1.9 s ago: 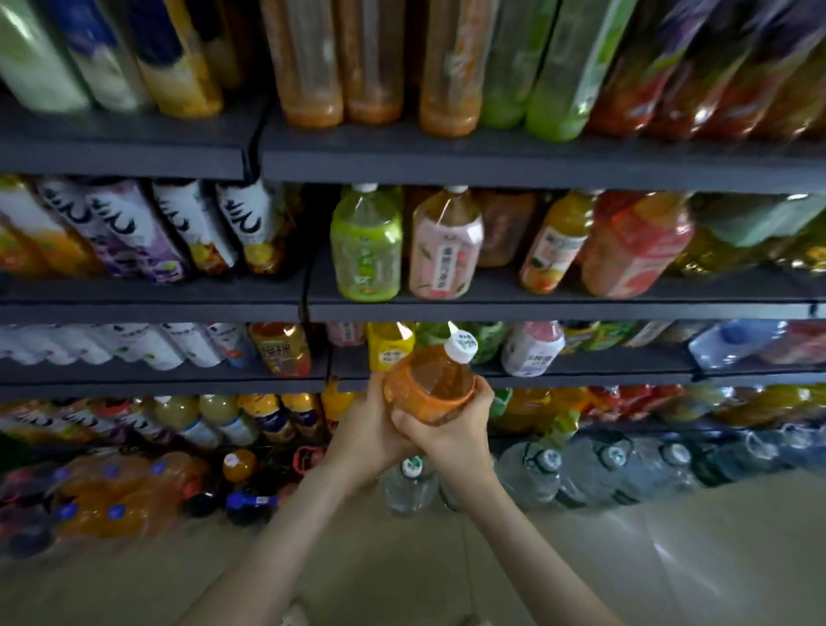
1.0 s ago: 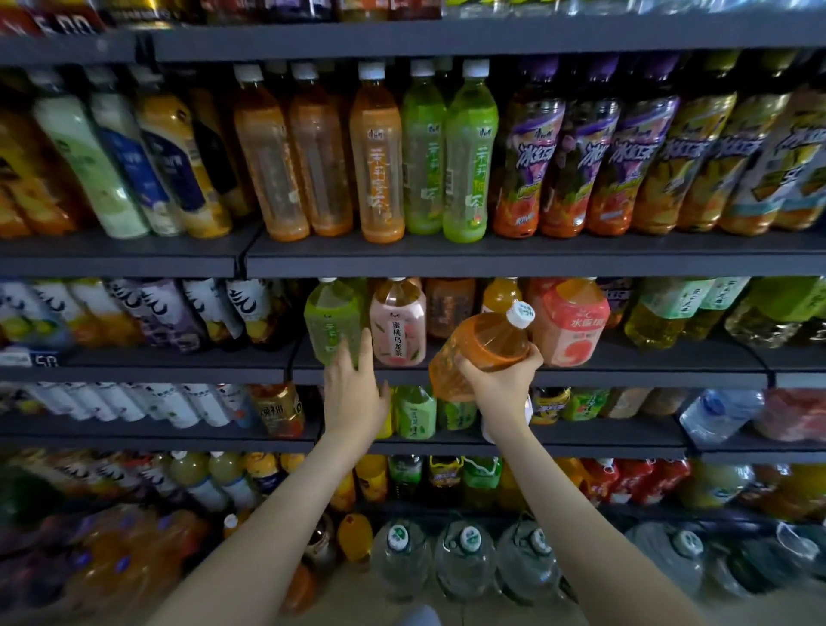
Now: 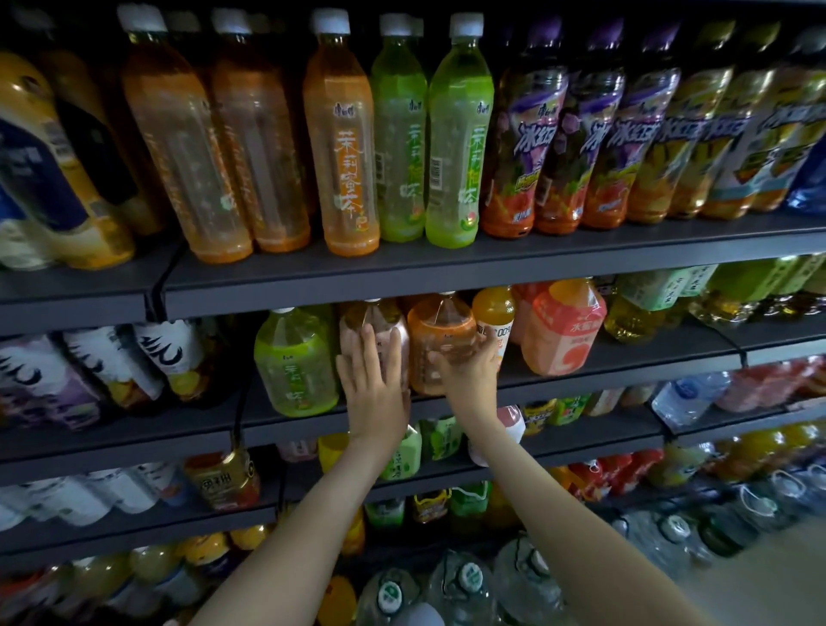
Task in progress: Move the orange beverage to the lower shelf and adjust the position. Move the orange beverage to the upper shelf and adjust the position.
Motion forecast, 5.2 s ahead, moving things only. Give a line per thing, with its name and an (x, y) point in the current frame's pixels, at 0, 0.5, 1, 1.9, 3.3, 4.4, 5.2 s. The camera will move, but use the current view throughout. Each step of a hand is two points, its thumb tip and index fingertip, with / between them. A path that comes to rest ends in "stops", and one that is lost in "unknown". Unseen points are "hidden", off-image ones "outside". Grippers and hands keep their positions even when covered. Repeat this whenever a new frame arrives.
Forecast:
orange juice bottle with white label: (494, 320) (492, 325) (498, 319) outside outside hidden hidden
left hand: (403, 398)/(386, 332) (418, 412)/(437, 350) (515, 388)/(482, 326) outside outside (33, 387)/(28, 350) (338, 454)/(336, 406)
right hand: (431, 355)/(485, 326) (474, 337)/(502, 318) (482, 363)/(497, 324) outside outside (82, 354)/(83, 327) (421, 448)/(434, 426)

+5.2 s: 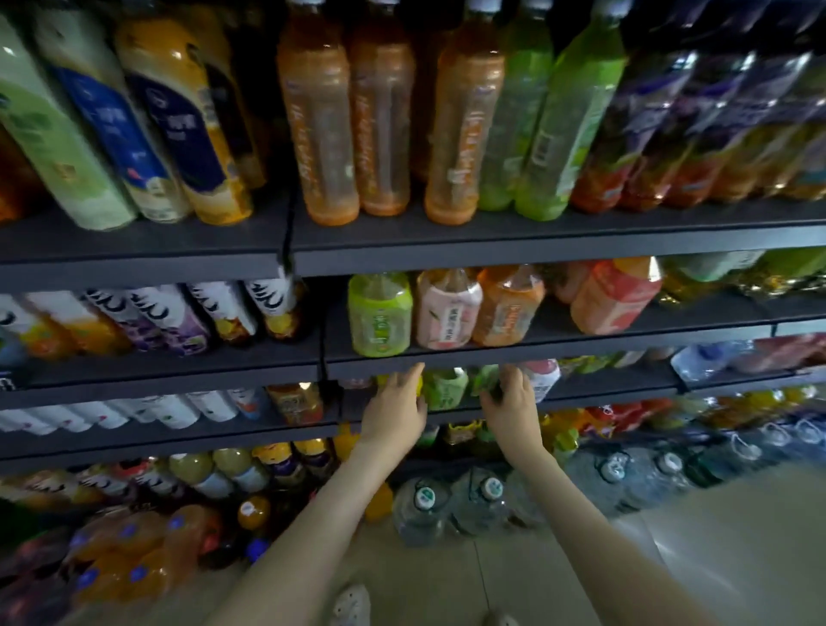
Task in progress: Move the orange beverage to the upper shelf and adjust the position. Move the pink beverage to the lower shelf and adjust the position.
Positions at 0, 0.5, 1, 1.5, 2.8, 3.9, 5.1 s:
left hand: (422, 393)/(418, 353) (535, 412)/(517, 385) (590, 401)/(578, 379) (791, 364)/(774, 338) outside (790, 441)/(751, 416) (451, 409)/(426, 391)
right hand: (488, 392)/(498, 375) (585, 407)/(583, 389) (633, 410)/(630, 390) outside/(825, 365) outside (811, 421)/(789, 397) (480, 375)/(477, 347)

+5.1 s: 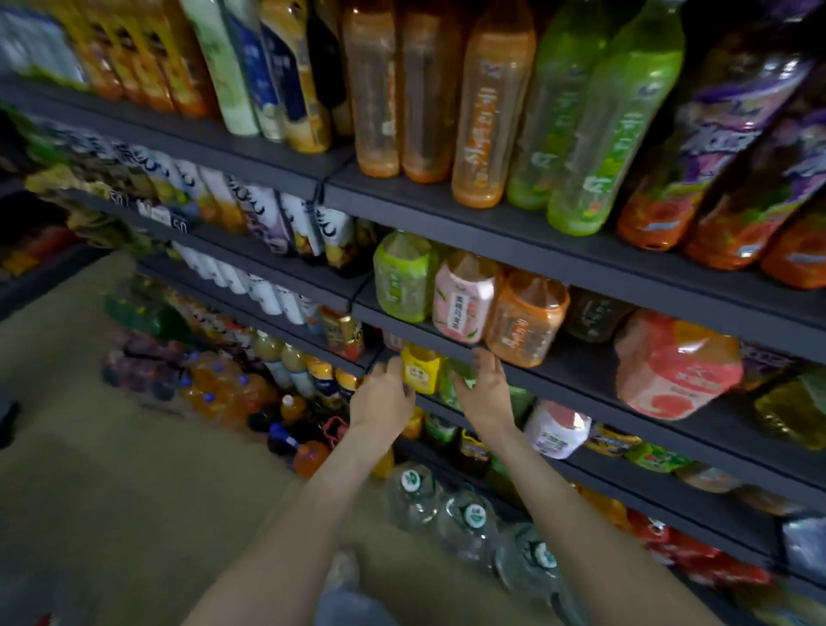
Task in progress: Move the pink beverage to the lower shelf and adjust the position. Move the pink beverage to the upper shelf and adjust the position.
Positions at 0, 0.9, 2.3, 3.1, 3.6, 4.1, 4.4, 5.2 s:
pink pomegranate juice bottle: hidden hidden outside outside outside outside outside (102, 130)
left hand: (407, 380)/(399, 356) (396, 295)/(375, 244) (41, 82)/(42, 56) outside outside outside outside (145, 118)/(181, 111)
right hand: (455, 370)/(473, 346) (421, 305)/(452, 295) (69, 77)/(86, 57) outside outside outside outside (125, 124)/(162, 131)

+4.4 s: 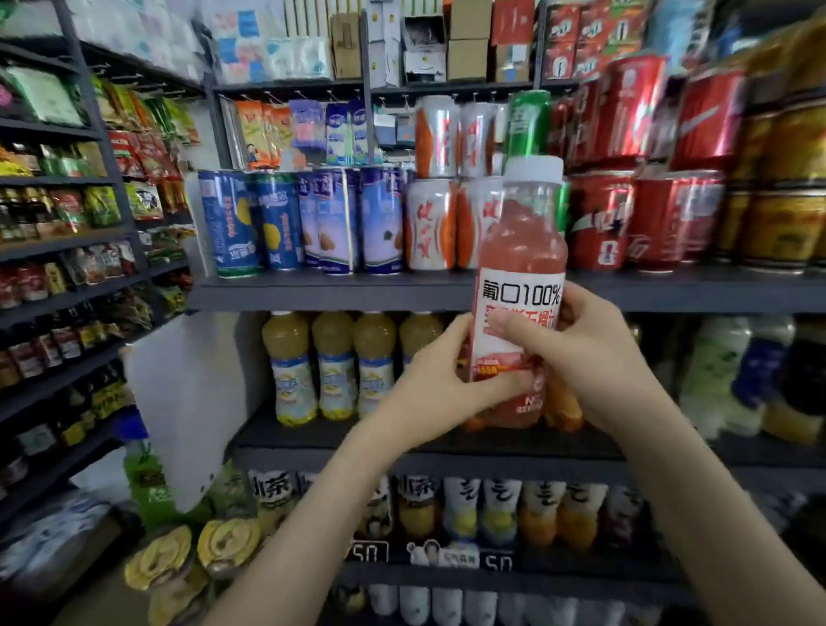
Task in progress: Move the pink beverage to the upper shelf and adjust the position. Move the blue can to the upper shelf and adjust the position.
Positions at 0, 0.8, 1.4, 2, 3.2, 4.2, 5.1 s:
pink pomegranate juice bottle: (519, 297) outside outside outside outside outside outside
left hand: (537, 374)/(513, 314) outside outside outside outside outside (564, 604)/(520, 568)
right hand: (489, 321)/(498, 288) outside outside outside outside outside (641, 509)/(624, 463)

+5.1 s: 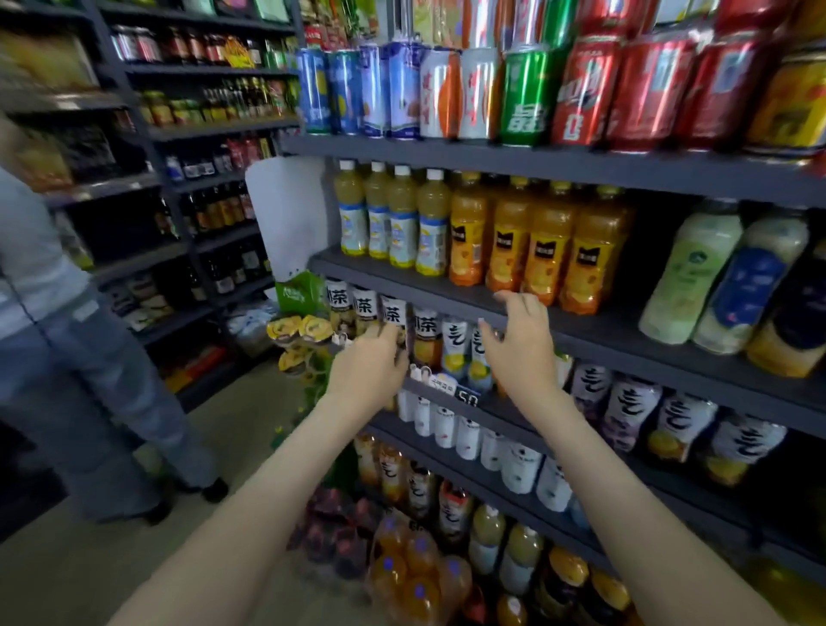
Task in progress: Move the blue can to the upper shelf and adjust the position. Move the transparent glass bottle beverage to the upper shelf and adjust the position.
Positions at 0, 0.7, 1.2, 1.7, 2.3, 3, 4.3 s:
blue can with lemon picture: (314, 90) (314, 90) (314, 93) (307, 90) (289, 80) hidden hidden
left hand: (404, 343)/(396, 325) (352, 117)/(345, 75) (314, 63)/(310, 33) (314, 71)/(315, 48) (386, 97)/(393, 58) outside outside
right hand: (484, 316)/(496, 292) (419, 91)/(433, 47) (357, 65)/(362, 21) (363, 76)/(366, 32) (406, 91)/(412, 57) outside outside

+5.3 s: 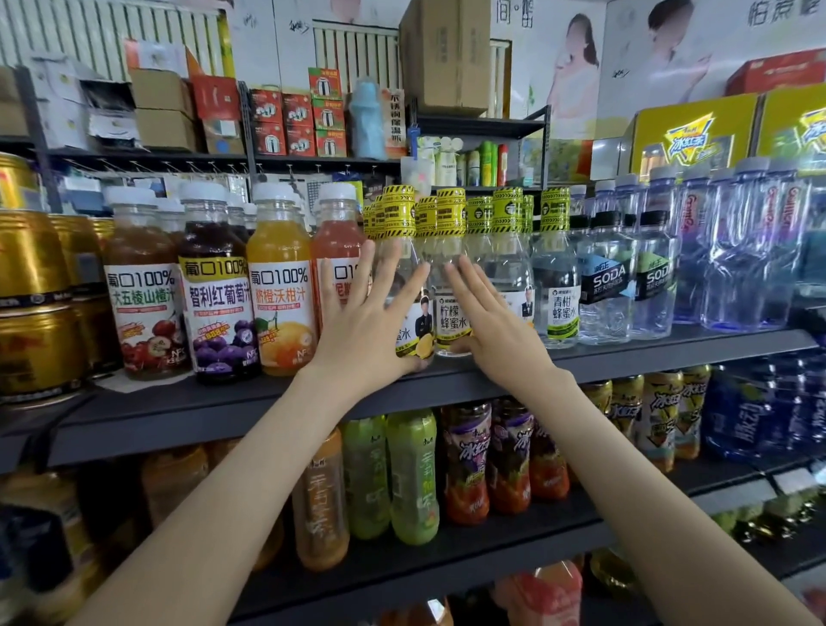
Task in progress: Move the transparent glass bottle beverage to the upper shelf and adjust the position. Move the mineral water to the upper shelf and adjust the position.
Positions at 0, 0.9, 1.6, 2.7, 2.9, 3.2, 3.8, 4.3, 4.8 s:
left hand: (434, 354)/(425, 250) (454, 349)/(461, 270) outside outside outside outside outside outside outside
right hand: (459, 337)/(448, 259) (502, 341)/(501, 258) outside outside outside outside outside outside outside

